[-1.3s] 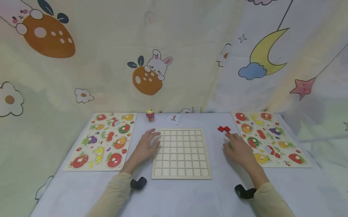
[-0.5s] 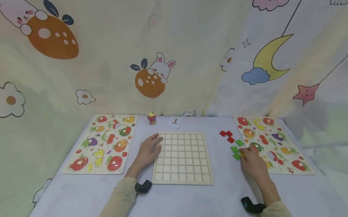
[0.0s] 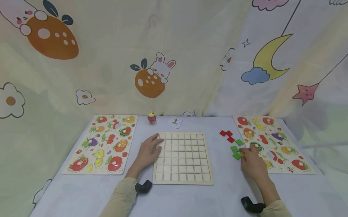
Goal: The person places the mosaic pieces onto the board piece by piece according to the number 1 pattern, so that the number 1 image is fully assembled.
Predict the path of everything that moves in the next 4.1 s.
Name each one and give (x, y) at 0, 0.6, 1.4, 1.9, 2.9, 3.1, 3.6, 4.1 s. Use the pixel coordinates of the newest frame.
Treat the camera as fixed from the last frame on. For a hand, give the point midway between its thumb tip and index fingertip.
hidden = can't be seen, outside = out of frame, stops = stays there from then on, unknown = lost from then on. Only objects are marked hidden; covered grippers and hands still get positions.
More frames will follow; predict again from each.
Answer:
yellow square tile: (243, 154) (241, 151) (217, 151) (195, 146) (187, 144) (184, 141) (174, 141) (174, 143)
right hand: (242, 156) (240, 153) (219, 149) (197, 143) (189, 142) (186, 140) (178, 139) (177, 141)

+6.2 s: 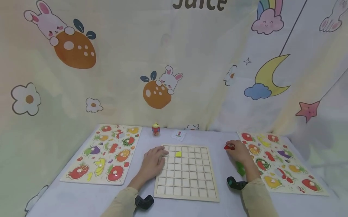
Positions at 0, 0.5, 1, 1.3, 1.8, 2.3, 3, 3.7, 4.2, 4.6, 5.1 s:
red square tile: (227, 147) (227, 148) (222, 146) (216, 145) (207, 146) (197, 149) (187, 155) stops
right hand: (228, 148) (229, 149) (223, 147) (218, 146) (208, 148) (197, 151) (189, 158) (188, 157) (187, 157) (189, 155) (213, 146)

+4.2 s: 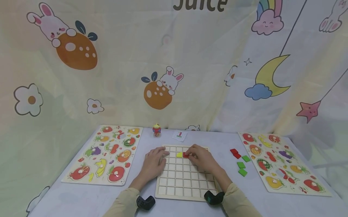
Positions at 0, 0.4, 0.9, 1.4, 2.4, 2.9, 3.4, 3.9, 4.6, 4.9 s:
red square tile: (233, 151) (233, 151) (233, 149) (232, 148) (227, 150) (220, 147) (210, 148) (202, 151) (191, 156) (188, 159)
right hand: (188, 158) (190, 156) (214, 147) (231, 150) (229, 150) (224, 146) (213, 147) (206, 149) (195, 154) (192, 157)

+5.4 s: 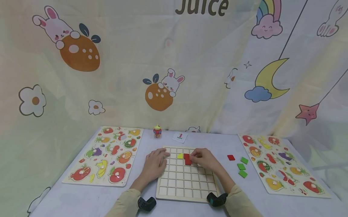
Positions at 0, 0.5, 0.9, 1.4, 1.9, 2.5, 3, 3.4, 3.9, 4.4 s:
red square tile: (231, 157) (231, 157) (231, 157) (231, 157) (231, 157) (230, 156) (230, 156) (229, 156) (224, 155) (216, 153)
right hand: (191, 159) (191, 160) (190, 161) (198, 156) (218, 153) (230, 157) (232, 158) (231, 158) (226, 154) (219, 152)

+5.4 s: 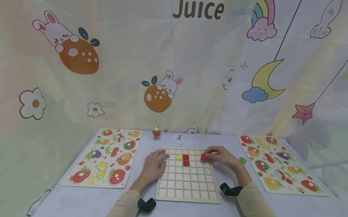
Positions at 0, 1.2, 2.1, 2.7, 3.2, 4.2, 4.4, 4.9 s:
red square tile: (204, 158) (190, 164) (187, 169) stops
right hand: (206, 156) (192, 161) (188, 168) (190, 169) (215, 168) (242, 173) (241, 173) (236, 171)

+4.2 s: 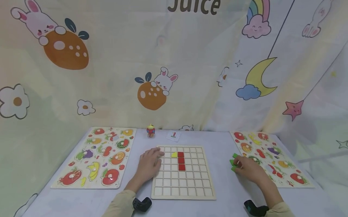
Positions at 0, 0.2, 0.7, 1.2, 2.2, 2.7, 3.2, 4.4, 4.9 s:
green square tile: (234, 169) (234, 168) (229, 169) (220, 161) (199, 166) (189, 167) (181, 171) (175, 175) (175, 174)
right hand: (236, 169) (235, 169) (230, 168) (222, 159) (201, 163) (191, 164) (183, 168) (177, 174) (180, 171)

